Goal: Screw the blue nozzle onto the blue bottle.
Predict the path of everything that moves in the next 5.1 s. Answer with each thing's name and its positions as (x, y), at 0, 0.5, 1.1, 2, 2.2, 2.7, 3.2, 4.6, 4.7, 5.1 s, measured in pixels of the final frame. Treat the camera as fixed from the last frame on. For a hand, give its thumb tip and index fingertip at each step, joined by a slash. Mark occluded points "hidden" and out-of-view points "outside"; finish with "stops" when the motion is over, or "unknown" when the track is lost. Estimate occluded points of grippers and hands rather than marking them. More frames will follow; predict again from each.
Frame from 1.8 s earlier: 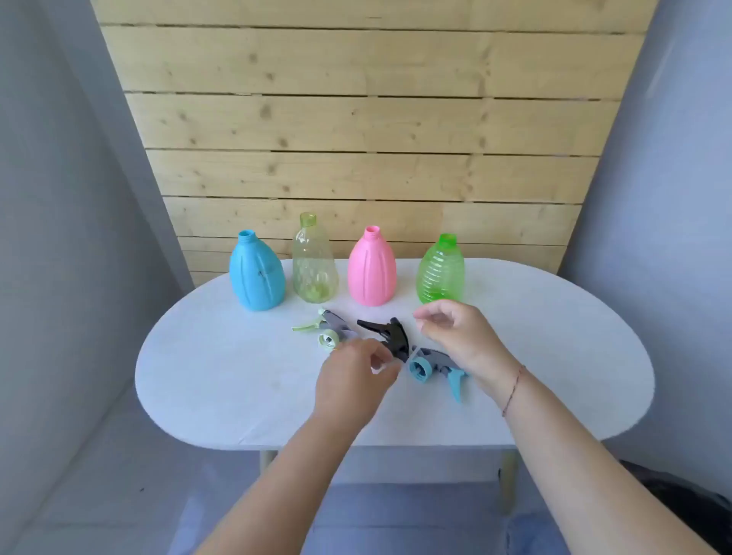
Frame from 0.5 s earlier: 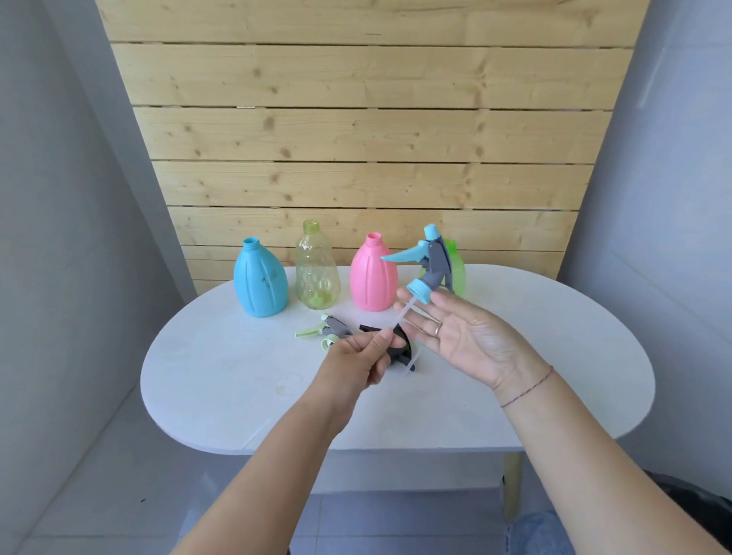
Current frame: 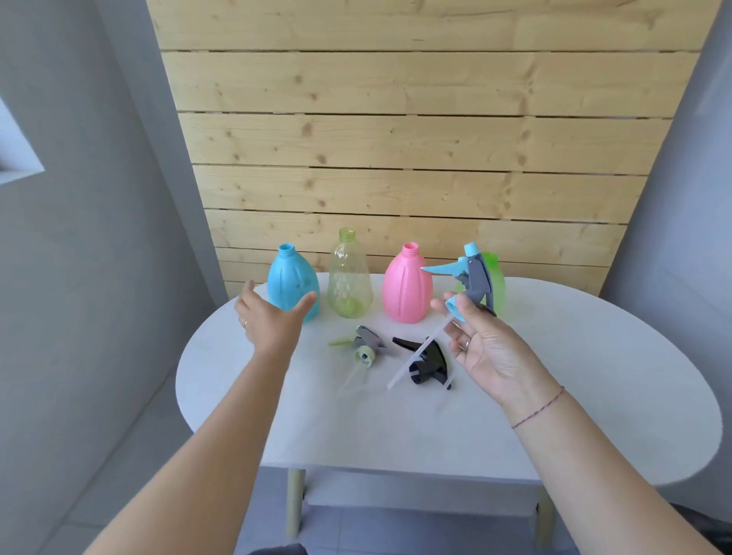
blue bottle: (293, 283) (296, 281) (388, 316) (432, 325) (438, 345) (450, 390) (450, 376) (434, 325) (427, 324) (329, 298)
blue and grey spray nozzle: (472, 277) (454, 273) (533, 166) (460, 227) (450, 248) (470, 258) (465, 260) (448, 238) (447, 238) (322, 211)
left hand: (314, 292)/(253, 282) (322, 289)/(279, 266) (402, 350)/(363, 288) (457, 358)/(418, 292) (460, 375)/(438, 310) (441, 384)/(473, 376) (454, 376)/(469, 354) (472, 362)/(402, 291) (464, 359)/(396, 291) (354, 323)/(324, 272)
right hand: (456, 295)/(446, 292) (440, 295)/(433, 292) (511, 195)/(500, 193) (448, 258)/(440, 252) (448, 275)/(428, 272) (471, 293)/(434, 291) (468, 295)/(440, 294) (438, 270)/(445, 282) (431, 270)/(438, 280) (326, 297)/(337, 273)

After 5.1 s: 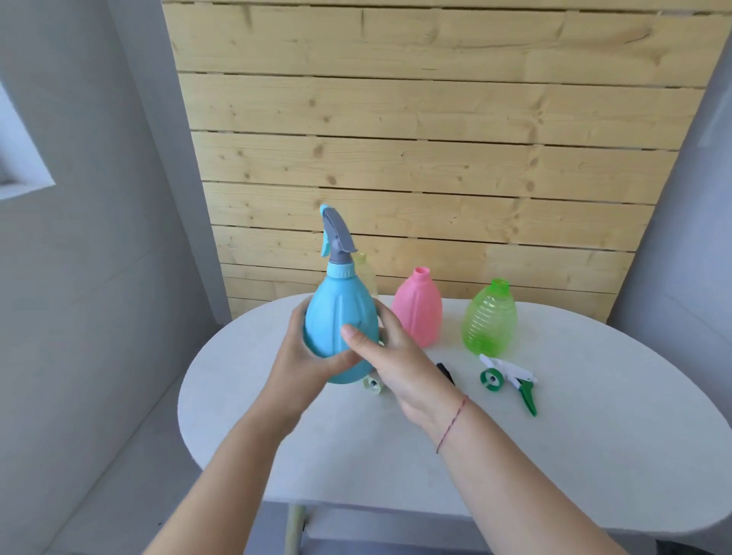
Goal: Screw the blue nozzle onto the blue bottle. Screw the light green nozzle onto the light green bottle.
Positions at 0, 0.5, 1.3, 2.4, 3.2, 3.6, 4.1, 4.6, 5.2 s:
blue bottle: (342, 325) (289, 312) stops
blue and grey spray nozzle: (337, 237) (285, 253) stops
clear light green bottle: (365, 275) (365, 275) (365, 275) (365, 275) (365, 275) (360, 296) (405, 328) (402, 325) (418, 336)
light green and grey spray nozzle: (373, 383) (373, 383) (373, 383) (417, 340) (487, 331) (493, 303) (523, 22) (446, 112) (411, 223)
left hand: (367, 352)/(336, 297) (301, 332)/(284, 291) (285, 353)/(267, 327) (411, 361)/(409, 356) (392, 301)/(331, 268) (382, 308)/(341, 284) (426, 356)/(383, 306) (427, 351)/(380, 297) (446, 357)/(414, 296)
right hand: (339, 324)/(349, 298) (288, 319)/(307, 292) (343, 352)/(338, 339) (414, 360)/(408, 366) (456, 334)/(457, 341) (470, 322)/(473, 318) (488, 67)/(493, 71) (428, 157)/(435, 144) (412, 256)/(408, 235)

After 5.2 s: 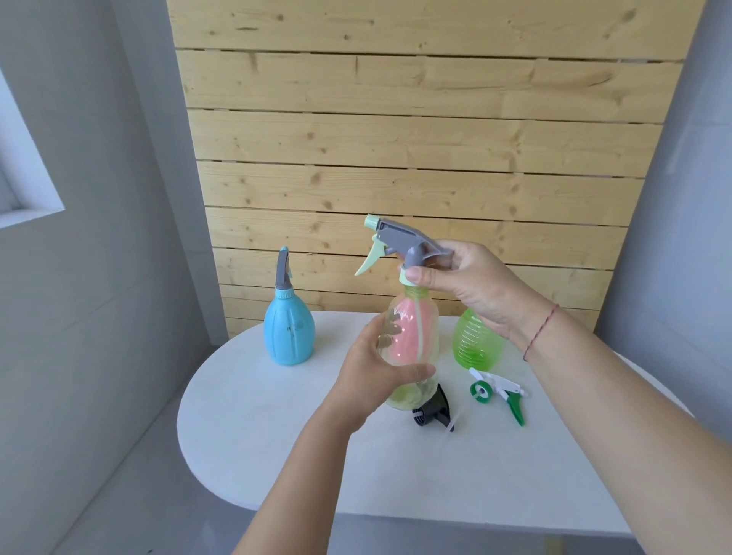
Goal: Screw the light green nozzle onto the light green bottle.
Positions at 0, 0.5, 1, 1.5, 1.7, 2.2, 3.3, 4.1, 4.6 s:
clear light green bottle: (409, 347) (416, 383) (428, 361) (441, 342) (436, 346) (434, 350) (443, 348) (344, 339) (354, 322)
light green and grey spray nozzle: (401, 244) (417, 243) (441, 257) (452, 258) (453, 260) (443, 275) (460, 259) (334, 272) (351, 264)
left hand: (437, 368)/(407, 311) (421, 376)/(451, 366) (455, 364)/(434, 332) (470, 367)/(422, 319) (463, 365)/(409, 321) (463, 369)/(416, 337) (478, 383)/(416, 320) (362, 368)/(338, 327) (357, 339)/(337, 312)
right hand: (404, 274)/(399, 255) (436, 272)/(406, 268) (434, 284)/(434, 270) (454, 288)/(435, 295) (434, 295)/(439, 297) (426, 299)/(430, 287) (434, 278)/(457, 279) (339, 354)/(351, 323) (345, 331)/(367, 313)

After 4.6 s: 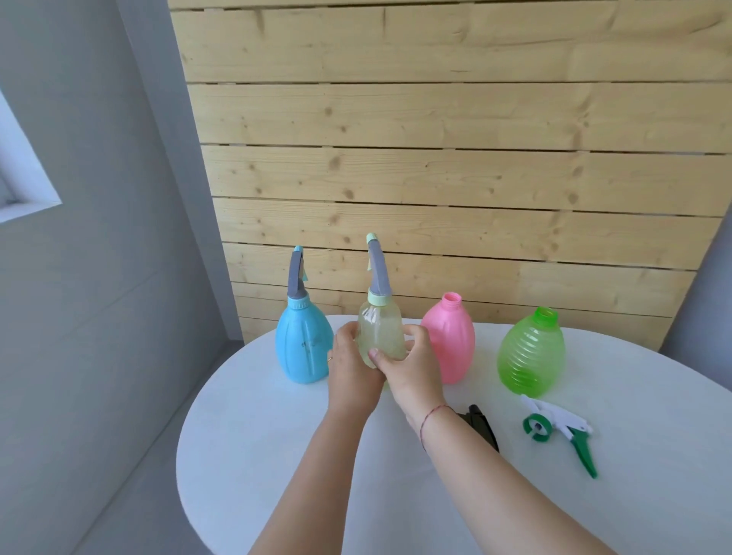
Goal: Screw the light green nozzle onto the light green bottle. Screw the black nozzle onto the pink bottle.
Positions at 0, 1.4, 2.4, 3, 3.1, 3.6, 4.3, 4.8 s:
pink bottle: (450, 339) (450, 339) (450, 339) (450, 339) (450, 339) (455, 335) (460, 367) (469, 382)
black spray nozzle: (479, 427) (479, 427) (483, 366) (603, 332) (612, 329) (590, 319) (542, 176) (494, 296)
left hand: (384, 358)/(360, 324) (456, 424)/(456, 408) (494, 400)/(477, 380) (456, 384)/(423, 326) (471, 363)/(411, 314) (486, 353)/(427, 306) (492, 399)/(438, 334) (498, 412)/(454, 336)
right hand: (370, 349)/(395, 326) (559, 416)/(549, 418) (497, 391)/(482, 398) (579, 359)/(583, 378) (587, 359)/(592, 375) (570, 353)/(569, 354) (523, 218)/(531, 219) (487, 342)/(486, 321)

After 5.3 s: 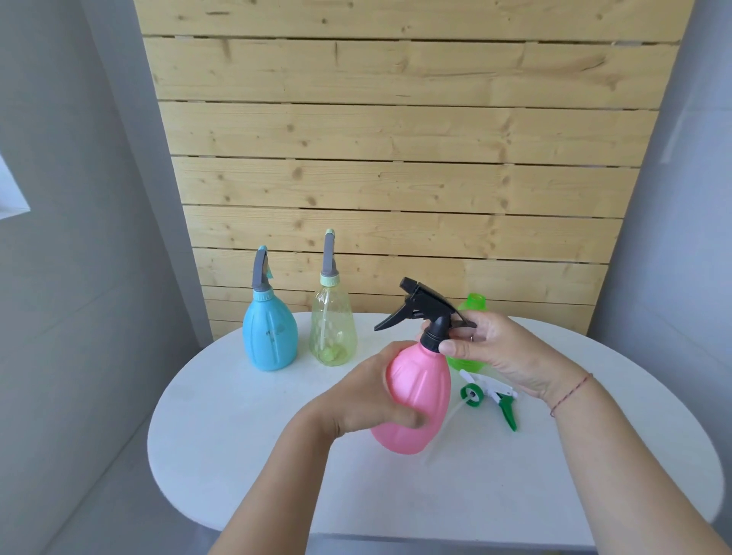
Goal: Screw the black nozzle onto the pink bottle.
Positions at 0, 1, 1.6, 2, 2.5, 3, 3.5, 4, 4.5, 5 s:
pink bottle: (413, 397) (407, 368) (421, 366) (432, 356) (430, 355) (427, 361) (419, 358) (396, 346) (394, 332) (391, 328)
black spray nozzle: (426, 309) (420, 291) (461, 281) (458, 276) (455, 275) (445, 281) (432, 278) (401, 270) (396, 277) (394, 273)
left hand: (424, 420)/(426, 346) (431, 384)/(404, 322) (427, 389)/(423, 359) (460, 394)/(414, 339) (463, 395)/(410, 336) (463, 392)/(407, 339) (454, 382)/(406, 331) (433, 366)/(383, 330) (417, 351)/(377, 322) (405, 346)/(365, 317)
right hand: (438, 347)/(423, 323) (410, 320)/(402, 307) (438, 305)/(434, 295) (438, 301)/(436, 288) (432, 306)/(432, 289) (426, 315)/(424, 298) (417, 309)/(420, 288) (398, 321)/(405, 303) (401, 320)/(405, 306) (402, 313)/(408, 305)

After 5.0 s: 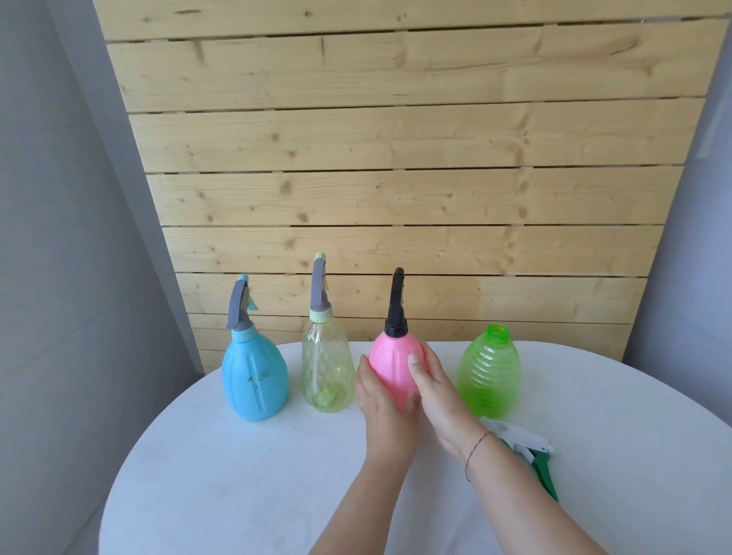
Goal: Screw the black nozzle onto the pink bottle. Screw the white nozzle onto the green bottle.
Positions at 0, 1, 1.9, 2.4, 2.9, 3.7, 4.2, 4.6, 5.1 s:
ribbed green bottle: (489, 373) (489, 373) (489, 373) (494, 365) (494, 418) (479, 436) (488, 484) (500, 551) (489, 537)
white and green spray nozzle: (522, 442) (522, 442) (639, 405) (636, 368) outside (532, 340) (510, 364) (530, 385) (521, 383)
left hand: (414, 389)/(365, 353) (477, 471)/(474, 492) (516, 406)/(479, 379) (537, 400)/(458, 333) (525, 467)/(478, 390) (507, 504)/(465, 402) (499, 550)/(500, 450) outside/(529, 509) (491, 546)/(521, 487)
right hand: (408, 350)/(415, 337) (544, 435)/(534, 444) (578, 390)/(577, 404) (584, 370)/(580, 396) (725, 272)/(702, 273) (506, 366)/(493, 348) (514, 395)/(478, 372) (544, 417)/(485, 397) (539, 417)/(475, 389)

